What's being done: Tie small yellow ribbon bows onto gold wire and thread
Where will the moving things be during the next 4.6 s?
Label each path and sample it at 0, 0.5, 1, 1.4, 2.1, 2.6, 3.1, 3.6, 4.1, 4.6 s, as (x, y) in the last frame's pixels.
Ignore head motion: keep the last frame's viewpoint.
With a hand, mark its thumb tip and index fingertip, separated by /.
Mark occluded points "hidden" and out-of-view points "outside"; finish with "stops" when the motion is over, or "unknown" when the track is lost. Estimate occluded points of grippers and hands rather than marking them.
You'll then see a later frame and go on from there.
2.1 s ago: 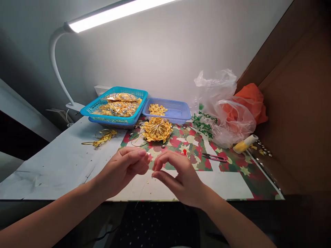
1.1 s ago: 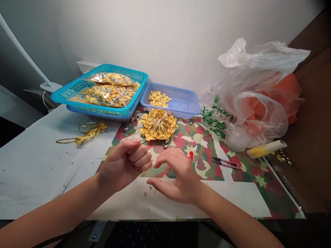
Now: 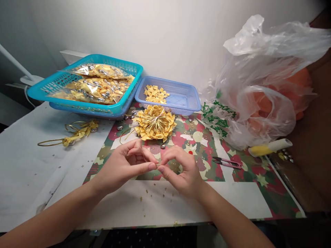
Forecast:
thin gold thread: (158, 165) (158, 164) (157, 164) (157, 165) (159, 161) (159, 164) (163, 161) (160, 158) (151, 158) (155, 147)
left hand: (157, 164)/(132, 160) (156, 162)/(130, 164) (155, 164)/(128, 164) (158, 166)/(129, 162) (156, 161)/(130, 158) (158, 165)/(133, 161) (156, 164)/(132, 159) (152, 160)/(131, 157) (152, 156)/(129, 154) (137, 140)/(122, 147)
right hand: (159, 166)/(162, 171) (160, 165)/(161, 170) (159, 163)/(161, 170) (160, 164)/(162, 172) (166, 158)/(168, 164) (165, 163)/(162, 168) (175, 156)/(173, 161) (179, 153)/(177, 159) (157, 169)/(157, 184) (194, 141)/(198, 156)

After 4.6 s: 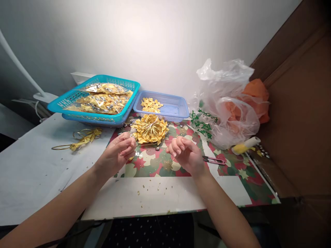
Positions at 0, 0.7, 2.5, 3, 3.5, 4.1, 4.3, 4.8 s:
thin gold thread: (150, 145) (181, 173) outside outside outside outside outside outside
left hand: (136, 139)/(124, 146) (189, 179)/(177, 183) unknown
right hand: (180, 139)/(184, 151) (173, 168)/(191, 182) outside outside outside outside outside (175, 230)/(171, 234)

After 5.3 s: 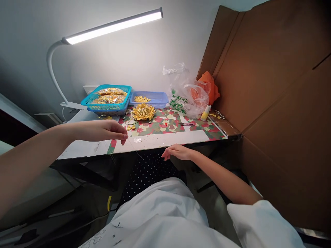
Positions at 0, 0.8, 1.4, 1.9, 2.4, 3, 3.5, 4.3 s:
thin gold thread: (139, 153) (138, 152) (131, 139) (134, 141) (138, 151) (139, 151) (122, 137) (141, 158)
left hand: (127, 137)/(120, 145) (129, 127)/(120, 134) (131, 126)/(123, 133) (128, 123)/(118, 129) (126, 122)/(110, 126) (121, 116)/(111, 124) (127, 110)/(121, 118) (71, 80)/(70, 93)
right hand: (162, 149)/(162, 159) (161, 157)/(157, 151) (129, 155)/(132, 151) (140, 154)/(143, 160) (148, 160)/(150, 160) (151, 163)/(152, 160) (97, 183)/(111, 149) (149, 164)/(159, 174)

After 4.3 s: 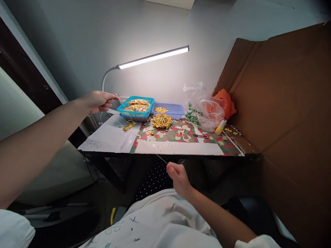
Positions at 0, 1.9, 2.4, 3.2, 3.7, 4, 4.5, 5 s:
thin gold thread: (161, 158) (170, 136) (177, 133) (172, 125) (175, 126) (175, 130) (172, 128) (172, 127)
left hand: (122, 94)/(119, 102) (150, 123)/(150, 119) (177, 131)/(169, 137) (172, 121)/(174, 118) (174, 124)/(170, 131) (174, 127)/(173, 134) (171, 125)/(170, 132) (172, 125)/(171, 131)
right hand: (168, 164)/(173, 177) (173, 136)/(174, 141) (178, 134)/(180, 139) (176, 124)/(176, 128) (179, 126)/(178, 127) (181, 133)/(179, 133) (179, 132)/(179, 134) (179, 126)/(180, 128)

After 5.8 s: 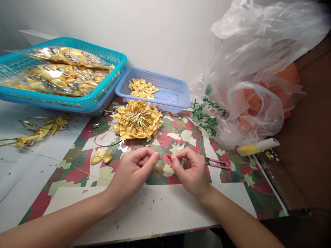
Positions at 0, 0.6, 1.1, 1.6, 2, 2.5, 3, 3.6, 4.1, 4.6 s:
left hand: (161, 153)/(156, 167) (161, 149)/(159, 161) (161, 149)/(157, 161) (160, 149)/(158, 161) (161, 149)/(159, 160) (161, 149)/(159, 161) (160, 148)/(159, 161) (161, 150)/(157, 163) (161, 155)/(156, 155) (163, 152)/(159, 159)

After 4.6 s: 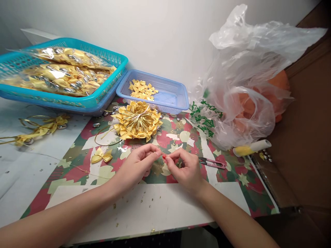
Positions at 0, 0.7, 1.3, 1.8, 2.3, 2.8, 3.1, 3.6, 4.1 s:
thin gold thread: (161, 154) (164, 154) (165, 148) (163, 153) (162, 153) (159, 150) (159, 150) (161, 149) (156, 146)
small red needle threader: (164, 157) (170, 152) (176, 147) (167, 154) (165, 155) (164, 157) (163, 157) (163, 156) (165, 157)
left hand: (163, 151)/(158, 159) (163, 151)/(159, 158) (152, 155)/(155, 152) (161, 154)/(160, 154) (160, 154)/(159, 156) (155, 150)/(155, 154) (156, 149)/(155, 154) (156, 148)/(155, 153) (145, 136)/(143, 142)
right hand: (169, 158)/(169, 165) (174, 152)/(174, 159) (180, 147)/(180, 152) (171, 155)/(171, 161) (169, 157)/(167, 155) (165, 160)/(161, 161) (165, 160)/(161, 161) (164, 159)/(160, 160) (167, 161)/(163, 162)

